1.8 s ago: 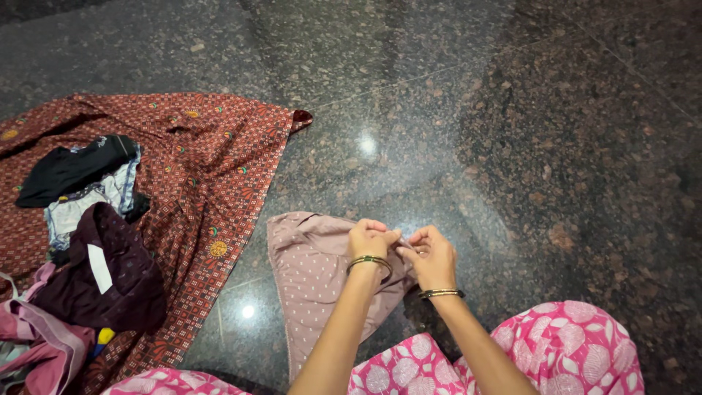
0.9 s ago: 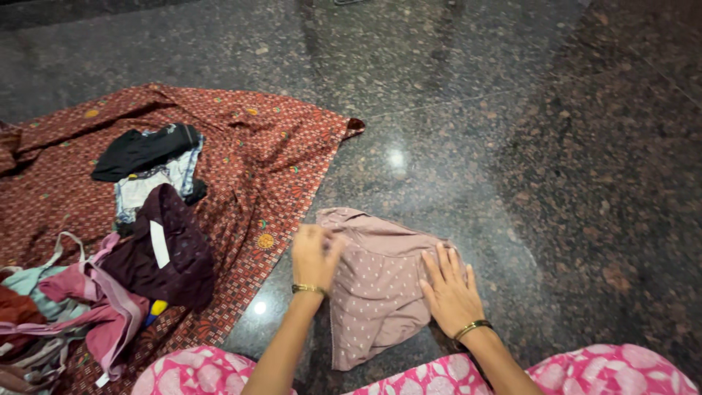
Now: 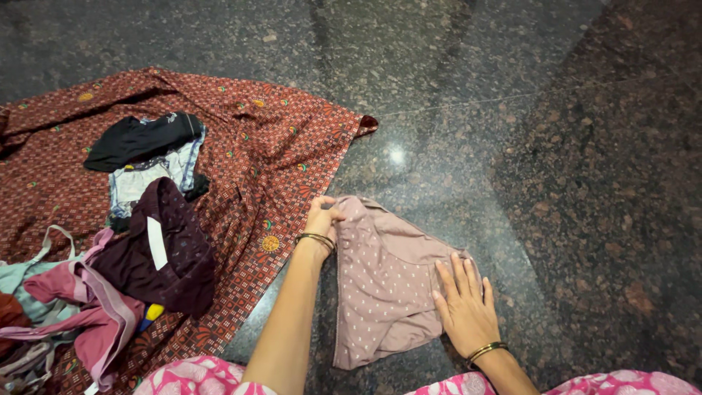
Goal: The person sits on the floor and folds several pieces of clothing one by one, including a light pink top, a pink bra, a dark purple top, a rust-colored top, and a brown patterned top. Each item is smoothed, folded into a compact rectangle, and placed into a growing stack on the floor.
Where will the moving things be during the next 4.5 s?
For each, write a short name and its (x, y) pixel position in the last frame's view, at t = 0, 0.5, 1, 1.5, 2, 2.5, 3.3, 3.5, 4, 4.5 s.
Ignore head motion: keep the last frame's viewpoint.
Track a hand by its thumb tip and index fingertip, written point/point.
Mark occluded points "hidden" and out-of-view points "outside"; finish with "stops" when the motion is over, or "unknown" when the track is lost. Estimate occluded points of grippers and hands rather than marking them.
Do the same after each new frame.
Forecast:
mauve polka-dot underwear: (386, 279) (389, 279) (394, 280) (396, 292) (400, 291) (412, 273) (386, 257) (387, 260) (391, 258) (393, 264)
left hand: (347, 208)/(336, 190) (357, 186)/(348, 182) (351, 210)/(341, 191) (374, 250)/(350, 211) (377, 258)/(359, 218) (344, 240)/(331, 227) (340, 279)/(340, 264) (341, 288)/(343, 272) (342, 298)/(349, 286) (352, 311)/(365, 292)
right hand: (436, 296)/(442, 263) (439, 300)/(445, 266) (444, 301)/(452, 268) (382, 212)/(379, 201) (390, 193)/(385, 181) (459, 290)/(472, 249) (430, 286)/(449, 249) (443, 278)/(459, 246) (386, 325)/(384, 317) (364, 359)/(371, 346)

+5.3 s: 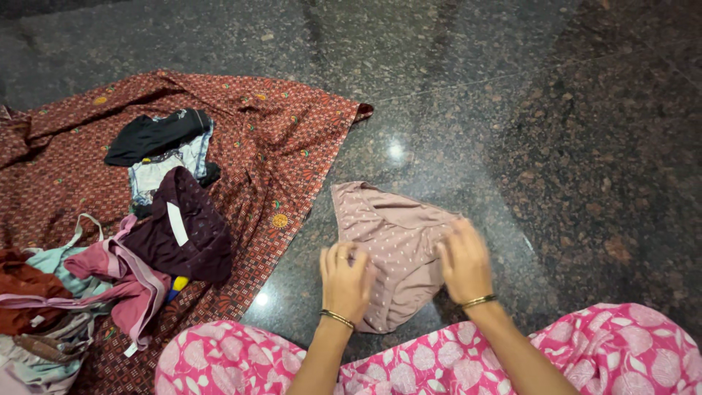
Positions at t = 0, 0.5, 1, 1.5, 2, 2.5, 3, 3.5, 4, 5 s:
mauve polka-dot underwear: (395, 248) (395, 257) (397, 254) (399, 259) (394, 258) (386, 261) (391, 243) (395, 249) (392, 249) (398, 270)
left hand: (373, 272)/(368, 251) (389, 298)/(384, 255) (388, 255)/(386, 199) (396, 240)/(389, 200) (399, 287)/(388, 260) (376, 275)/(383, 256) (369, 265)/(373, 260) (367, 270)/(363, 277) (364, 276)/(351, 276) (408, 288)/(399, 251)
right hand: (434, 247)/(442, 229) (406, 271)/(407, 240) (401, 280)/(403, 244) (450, 242)/(479, 223) (427, 239)/(436, 239) (397, 263)/(394, 231) (414, 313)/(410, 288) (412, 255)/(412, 259) (414, 266)/(416, 243) (421, 248)/(430, 244)

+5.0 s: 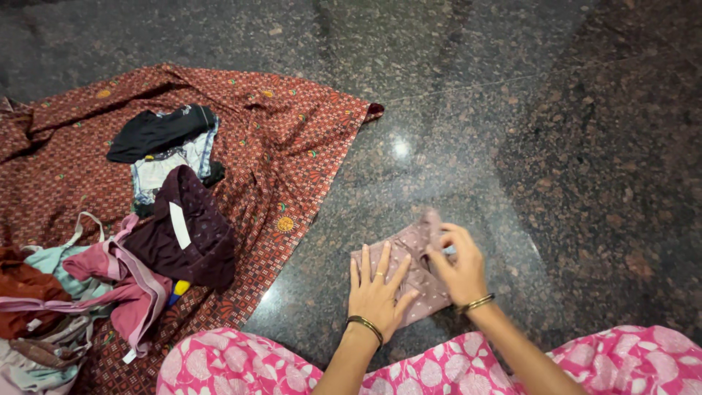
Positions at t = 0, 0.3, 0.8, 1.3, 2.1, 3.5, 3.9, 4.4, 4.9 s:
mauve polka-dot underwear: (406, 274) (388, 274) (387, 286) (382, 283) outside outside outside outside hidden
pink bra: (125, 285) (125, 285) (125, 285) (125, 285) (125, 285) (125, 285) (125, 285) (117, 271) (371, 209)
left hand: (417, 293)/(408, 255) (376, 273)/(374, 250) (367, 269)/(356, 266) (361, 266)/(353, 272) outside/(165, 388) outside outside (137, 371)/(124, 364) (265, 284)/(263, 276)
right hand: (430, 253)/(439, 249) (387, 276)/(391, 268) (409, 270)/(397, 260) (378, 304)/(372, 268) (183, 363)/(176, 372) outside outside (148, 278)/(157, 261) (393, 166)/(385, 144)

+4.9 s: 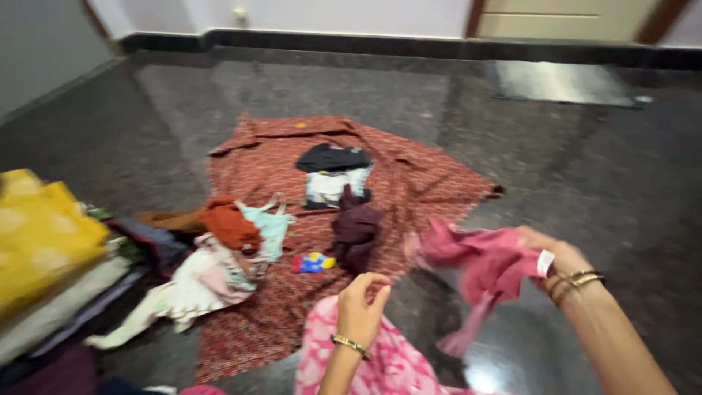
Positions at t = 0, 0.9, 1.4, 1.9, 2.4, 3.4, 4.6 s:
pink bra: (488, 263) (456, 319) (465, 320) (466, 316) (473, 327) (478, 343) (542, 328)
left hand: (388, 290)/(387, 283) (451, 359)/(459, 331) (422, 332)/(425, 320) (400, 305)/(396, 296) (417, 302)/(418, 301) (436, 309)/(461, 315) (426, 325)/(427, 318)
right hand: (513, 238)/(507, 221) (515, 372)/(511, 346) (520, 364)/(526, 360) (511, 366)/(524, 355) (516, 356)/(527, 355) (520, 345)/(523, 334) (612, 333)/(650, 286)

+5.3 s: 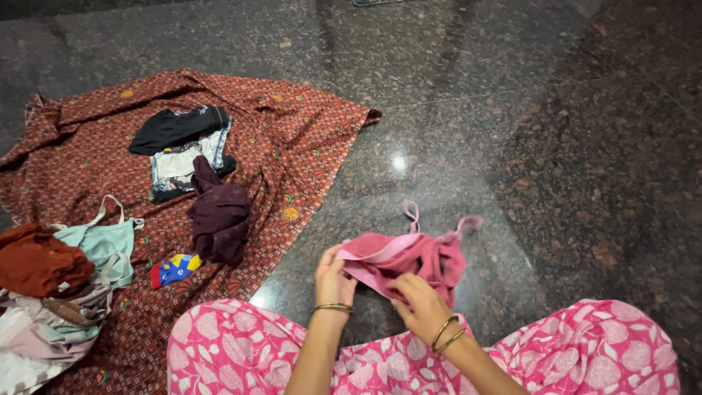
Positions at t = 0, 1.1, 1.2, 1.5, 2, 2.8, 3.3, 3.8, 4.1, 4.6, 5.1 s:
pink bra: (408, 261) (394, 272) (393, 270) (389, 282) (399, 276) (383, 253) (386, 263) (403, 268) (406, 208) (424, 196) (405, 167)
left hand: (346, 259)/(344, 246) (386, 224)/(409, 246) (382, 226)/(404, 251) (370, 223)/(391, 246) (373, 236)/(387, 257) (362, 213)/(371, 222) (421, 277)/(419, 257) (336, 270)/(330, 257) (315, 179)/(318, 175) (305, 152)/(298, 154) (321, 154)/(305, 154)
right hand: (395, 304)/(390, 287) (428, 268)/(411, 238) (438, 260)/(425, 229) (413, 266)/(397, 254) (426, 266)/(417, 229) (465, 246)/(468, 222) (432, 256)/(433, 245) (472, 235)/(480, 236) (507, 207)/(505, 200) (548, 185)/(556, 176) (513, 159)/(524, 152)

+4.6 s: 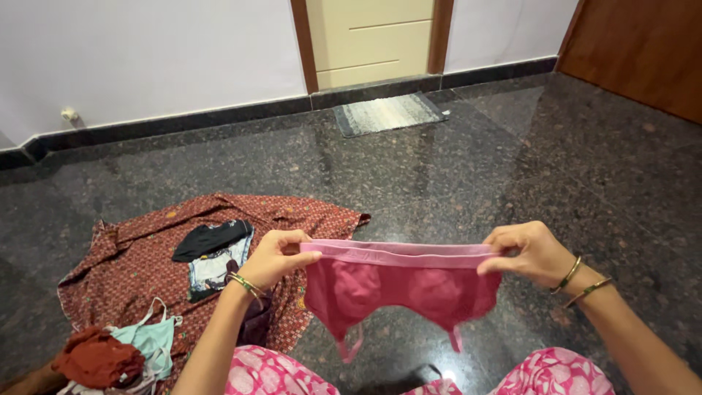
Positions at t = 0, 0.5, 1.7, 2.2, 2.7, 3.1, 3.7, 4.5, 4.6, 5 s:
pink bra: (400, 281) (388, 260) (390, 289) (387, 298) (379, 260) (393, 351) (402, 332) (403, 333) (401, 343) (397, 336)
left hand: (315, 256)/(310, 258) (326, 255)/(314, 256) (385, 271)/(388, 258) (385, 265)/(381, 248) (336, 291)/(388, 322) (392, 319)/(401, 293) (342, 288)/(390, 309) (360, 303)/(383, 303) (358, 302)/(383, 303) (344, 295)/(371, 312)
right hand: (484, 266)/(489, 259) (465, 249)/(471, 243) (420, 283)/(406, 281) (404, 283)/(408, 247) (392, 288)/(392, 268) (404, 383)/(394, 362) (411, 287)/(399, 291) (405, 291)/(406, 296) (408, 292)/(398, 295) (425, 287)/(402, 290)

